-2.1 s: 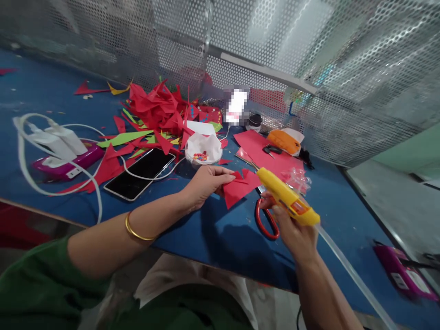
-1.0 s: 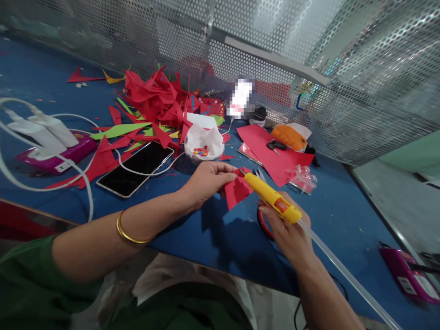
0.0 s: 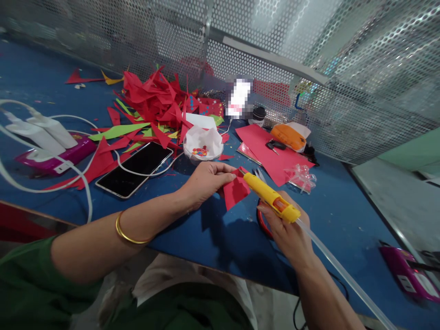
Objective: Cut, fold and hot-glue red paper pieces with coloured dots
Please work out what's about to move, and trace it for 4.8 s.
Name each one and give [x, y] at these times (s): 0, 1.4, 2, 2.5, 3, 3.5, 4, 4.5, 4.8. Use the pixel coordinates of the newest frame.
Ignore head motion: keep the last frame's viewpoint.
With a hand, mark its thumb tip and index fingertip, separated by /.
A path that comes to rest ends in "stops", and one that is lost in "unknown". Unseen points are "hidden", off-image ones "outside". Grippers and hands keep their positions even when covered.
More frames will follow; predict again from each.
yellow hot glue gun: [274, 198] [273, 199] [272, 199] [272, 199] [312, 182] [306, 172] [328, 185] [345, 211] [362, 226]
folded red paper piece: [235, 190] [235, 191] [234, 190] [234, 189] [235, 182] [235, 175] [236, 176] [243, 190] [250, 203]
crumpled clear plastic wrap: [300, 177] [300, 177] [300, 177] [300, 177] [305, 179] [309, 181] [312, 183] [329, 207] [329, 207]
left hand: [236, 177]/[240, 176] [237, 177]/[239, 177] [236, 176]/[239, 176] [235, 175]/[239, 174] [236, 172]/[235, 172] [232, 167]/[232, 165] [234, 169]/[232, 167] [241, 183]/[243, 177] [245, 193]/[241, 186]
right hand: [260, 202]/[264, 204] [259, 202]/[267, 209] [258, 203]/[266, 208] [259, 202]/[267, 210] [299, 187]/[297, 186] [296, 180]/[305, 176] [321, 196]/[324, 179] [338, 209]/[347, 192] [286, 189]/[278, 175]

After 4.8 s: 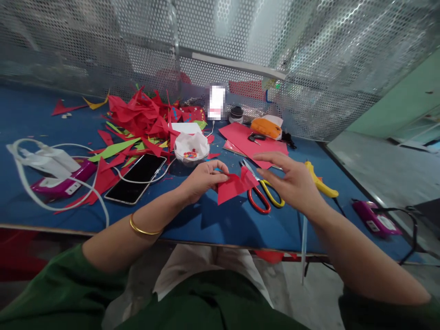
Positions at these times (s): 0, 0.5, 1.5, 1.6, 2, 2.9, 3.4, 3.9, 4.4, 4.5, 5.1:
folded red paper piece: [236, 186] [237, 195] [234, 194] [236, 195] [236, 192] [237, 196] [238, 196] [235, 193] [233, 193] [228, 190] [236, 177]
left hand: [231, 179]/[227, 174] [232, 187]/[231, 181] [235, 183]/[228, 187] [235, 181]/[228, 187] [238, 185]/[231, 190] [243, 192]/[231, 192] [240, 191]/[233, 194] [239, 190]/[234, 191] [238, 188]/[233, 190] [237, 187]/[235, 187] [237, 176]/[232, 176]
right hand: [258, 168]/[252, 160] [236, 183]/[242, 183] [234, 189]/[237, 192] [232, 187]/[236, 191] [234, 182]/[235, 186] [225, 187]/[237, 190] [234, 186]/[236, 190] [240, 170]/[243, 177] [235, 177]/[239, 183] [240, 160]/[245, 172] [243, 154]/[241, 165]

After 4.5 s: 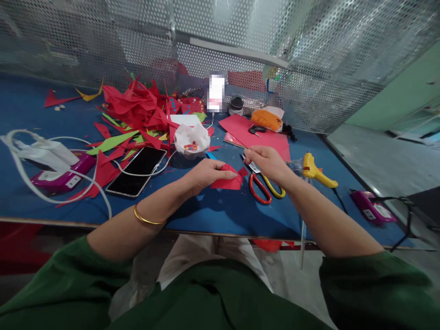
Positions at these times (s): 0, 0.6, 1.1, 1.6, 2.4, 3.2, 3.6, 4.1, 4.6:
yellow hot glue gun: [315, 171] [315, 171] [315, 171] [315, 171] [315, 171] [315, 171] [315, 171] [310, 167] [327, 158]
folded red paper piece: [230, 181] [238, 168] [242, 170] [241, 170] [240, 174] [242, 177] [243, 174] [245, 165] [240, 165]
left hand: [239, 178]/[237, 178] [239, 167]/[233, 167] [244, 157]/[232, 165] [240, 164]/[236, 169] [238, 160]/[230, 167] [241, 176]/[236, 170] [238, 169]/[236, 172] [240, 163]/[234, 171] [237, 164]/[233, 169]
right hand: [241, 151]/[246, 164] [245, 145]/[242, 156] [246, 158]/[247, 159] [246, 159]/[245, 159] [244, 164]/[244, 163] [241, 163]/[240, 163] [245, 159]/[243, 162] [315, 178]/[311, 172] [319, 169]/[323, 159]

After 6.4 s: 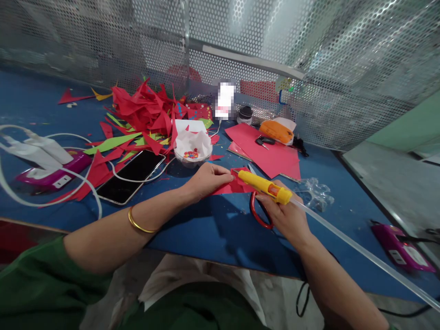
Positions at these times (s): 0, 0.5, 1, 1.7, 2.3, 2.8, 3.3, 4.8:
yellow hot glue gun: [267, 187] [267, 187] [268, 188] [268, 188] [267, 188] [277, 182] hidden [326, 193]
folded red paper piece: [234, 184] [234, 184] [234, 185] [234, 184] [234, 183] [236, 182] [237, 182] [242, 193]
left hand: [236, 178]/[229, 187] [236, 179]/[232, 188] [235, 180]/[232, 188] [236, 179]/[230, 189] [235, 178]/[231, 187] [232, 177]/[223, 187] [232, 177]/[219, 184] [240, 185]/[238, 192]
right hand: [257, 192]/[261, 196] [258, 192]/[262, 196] [258, 192]/[263, 197] [259, 191]/[266, 198] [257, 192]/[263, 198] [265, 185]/[267, 191] unknown

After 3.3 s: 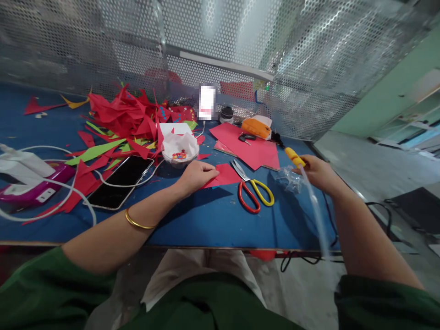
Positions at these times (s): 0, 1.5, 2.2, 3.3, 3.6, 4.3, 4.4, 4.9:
folded red paper piece: [224, 176] [229, 185] [229, 188] [224, 191] stops
left hand: [219, 172]/[208, 180] [226, 178]/[226, 185] [227, 180]/[226, 185] [223, 184]/[224, 187] stops

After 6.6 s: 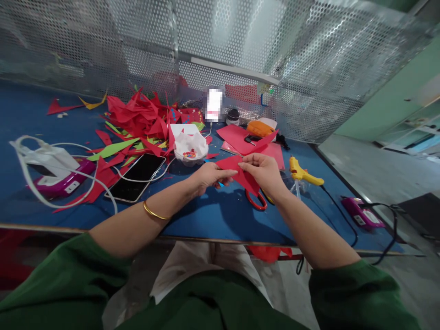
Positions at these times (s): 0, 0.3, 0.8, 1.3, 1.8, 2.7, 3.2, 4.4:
folded red paper piece: [239, 172] [254, 169] [244, 180] [255, 180] [238, 182] [228, 195] [222, 201] [228, 201]
scissors with red and yellow handles: [258, 197] [258, 197] [258, 197] [258, 197] [257, 186] [259, 179] stops
left hand: [240, 170]/[232, 176] [227, 158]/[224, 168] [243, 180]/[235, 172] [227, 154]/[226, 161] [234, 172]/[229, 176] [220, 190]/[219, 189] [213, 193]/[213, 188] [229, 229]/[227, 208]
right hand: [238, 164]/[242, 164] [251, 160]/[255, 158] [240, 172]/[243, 169] [249, 173]/[253, 169] [262, 186]/[262, 180] [264, 186]/[265, 178] [234, 210]/[227, 199] [242, 208]/[239, 200]

